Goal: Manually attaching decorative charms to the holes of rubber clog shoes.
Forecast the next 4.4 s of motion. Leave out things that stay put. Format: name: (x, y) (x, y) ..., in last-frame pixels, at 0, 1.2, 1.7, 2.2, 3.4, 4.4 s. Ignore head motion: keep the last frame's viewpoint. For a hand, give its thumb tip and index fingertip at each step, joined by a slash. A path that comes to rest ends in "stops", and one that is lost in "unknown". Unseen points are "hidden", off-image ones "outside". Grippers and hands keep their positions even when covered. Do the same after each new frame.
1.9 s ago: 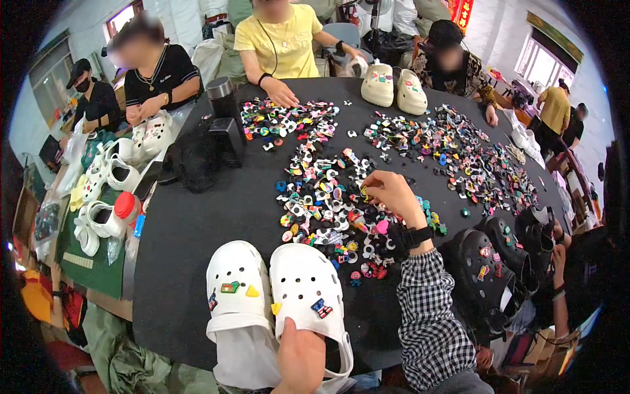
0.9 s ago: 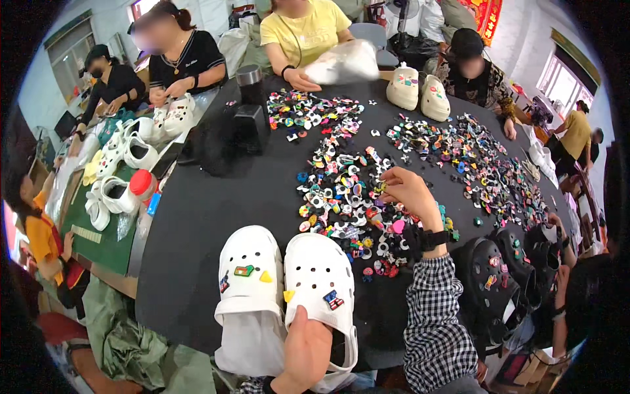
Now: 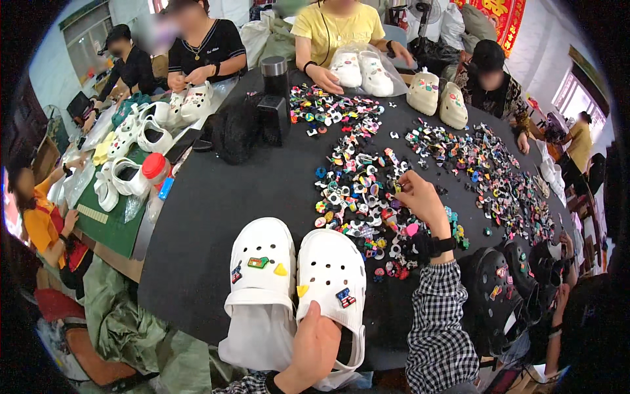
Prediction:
white clog with flag and yellow charms (right shoe): (332, 288) (334, 285) (335, 283) (339, 276) (351, 273) (336, 282)
left hand: (314, 303)/(330, 287) (313, 305)/(308, 327) (315, 303)/(311, 327) (319, 303)/(316, 325) (324, 298)/(328, 320) (317, 304)/(337, 297)
right hand: (399, 194)/(403, 184) (400, 194)/(397, 188) (399, 195)/(397, 191) (399, 198)/(399, 194) (398, 190)/(400, 184) (398, 161)/(390, 145)

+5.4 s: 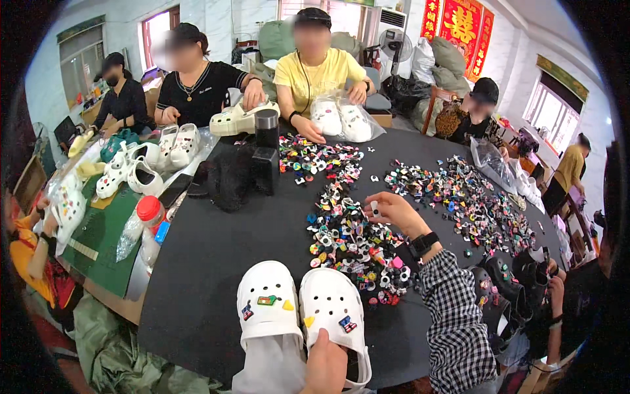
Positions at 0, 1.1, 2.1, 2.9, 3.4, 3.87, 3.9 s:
pink and yellow charm: hidden hidden hidden (359, 224) (363, 221) (385, 214) (388, 213)
left hand: (317, 336)/(313, 355) (313, 343)/(325, 352) (318, 330)/(313, 354) (320, 336)/(329, 328) (319, 332)/(326, 347) stops
right hand: (373, 204)/(366, 202) (328, 205)/(332, 194) (336, 205)/(340, 202) (360, 231)/(364, 219) (366, 227)/(366, 219) (387, 220)/(389, 212) (390, 218)/(392, 212)

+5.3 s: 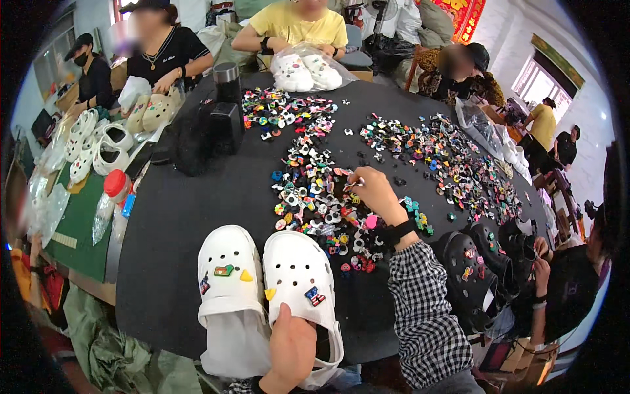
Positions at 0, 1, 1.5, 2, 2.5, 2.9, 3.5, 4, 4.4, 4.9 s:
right hand: (355, 186)/(354, 180) (337, 182)/(334, 177) (335, 187)/(334, 180) (324, 183)/(323, 175) (331, 171)/(330, 168) (322, 185)/(321, 180) (325, 176)/(323, 173) (321, 174)/(318, 173) (300, 196)/(297, 184) (318, 182)/(316, 173)

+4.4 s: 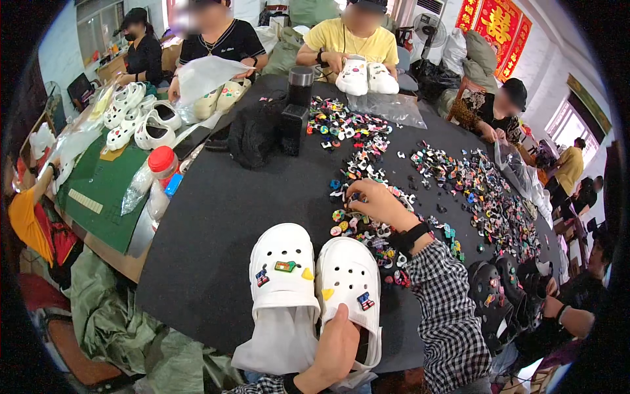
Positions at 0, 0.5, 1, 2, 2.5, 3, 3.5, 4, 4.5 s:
orange charm: hidden hidden hidden (365, 193) (406, 189) (422, 196) stops
left hand: (340, 307)/(354, 297) (340, 304)/(353, 292) (340, 306)/(354, 295) (339, 304)/(353, 293) (335, 307)/(349, 296) (328, 310)/(342, 299) (327, 310)/(340, 294) (329, 308)/(338, 291) unknown
right hand: (352, 207)/(350, 196) (368, 197)/(368, 189) (350, 203)/(352, 200) (372, 197)/(369, 194) (409, 194)/(411, 187) (375, 213)/(370, 203) (367, 206)/(362, 199) (372, 205)/(369, 203) (377, 199)/(373, 198)

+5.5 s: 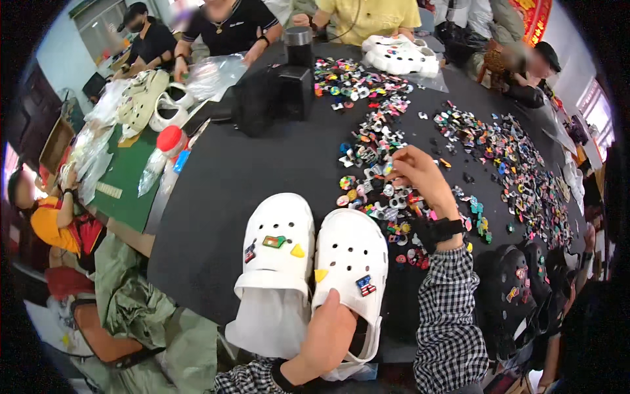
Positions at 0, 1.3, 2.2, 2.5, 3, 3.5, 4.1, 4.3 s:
green and red charm: hidden hidden hidden hidden hidden (383, 170) (356, 230) (354, 263)
right hand: (395, 162)/(392, 160) (390, 171)/(389, 160) (389, 176)/(385, 163) (372, 204)/(362, 192) (373, 187)/(368, 178) (390, 173)/(383, 164) (365, 235)/(361, 222) (362, 261)/(358, 250)

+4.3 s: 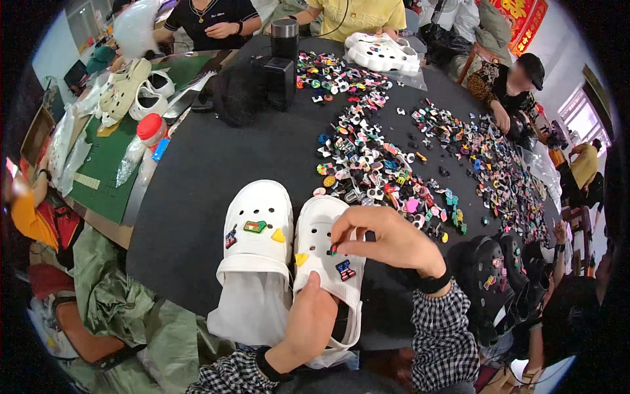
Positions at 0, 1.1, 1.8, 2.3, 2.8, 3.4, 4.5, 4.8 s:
white clog with flag and yellow charms (right shoe): (327, 258) (328, 261) (327, 261) (330, 258) (344, 260) (343, 257) (337, 259) (337, 258)
left hand: (310, 271)/(329, 254) (318, 275)/(334, 263) (317, 276)/(333, 263) (329, 274)/(345, 265) (351, 294)/(359, 298) (347, 285)/(355, 312) (343, 295)/(353, 301) (351, 301)/(343, 278)
right hand: (341, 247)/(337, 236) (340, 252)/(339, 244) (343, 251)/(339, 242) (342, 255)/(338, 243) (339, 256)/(316, 199) (338, 256)/(312, 208) (335, 257)/(306, 212) (339, 254)/(308, 211)

